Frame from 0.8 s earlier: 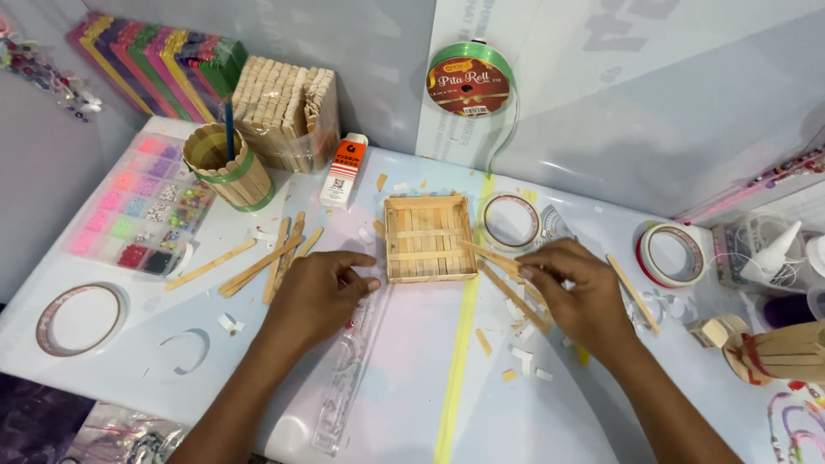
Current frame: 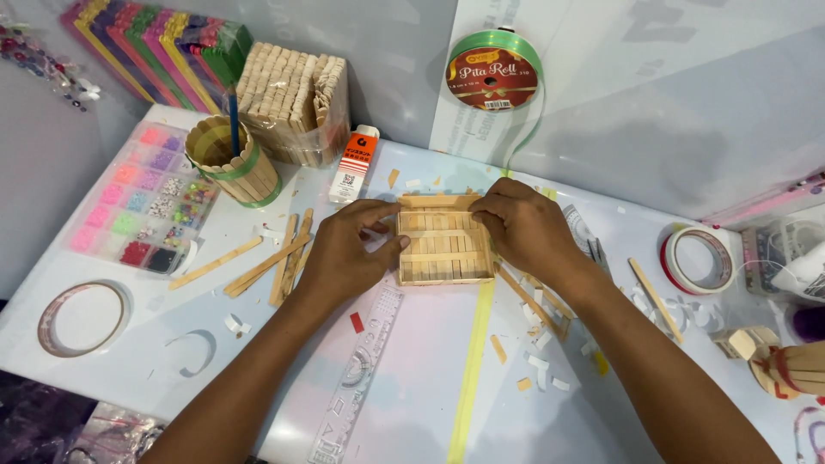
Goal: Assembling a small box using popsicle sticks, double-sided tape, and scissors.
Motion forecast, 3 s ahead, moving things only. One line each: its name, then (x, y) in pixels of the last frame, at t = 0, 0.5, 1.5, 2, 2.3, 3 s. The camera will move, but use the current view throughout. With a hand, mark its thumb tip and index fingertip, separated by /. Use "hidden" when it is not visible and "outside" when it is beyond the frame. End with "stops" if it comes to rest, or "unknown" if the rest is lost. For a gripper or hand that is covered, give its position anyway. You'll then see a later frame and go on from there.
left hand: (399, 242)/(400, 207) (389, 226)/(400, 202) (401, 216)/(408, 210) (396, 215)/(408, 210) (388, 206)/(396, 198) (383, 210)/(390, 201)

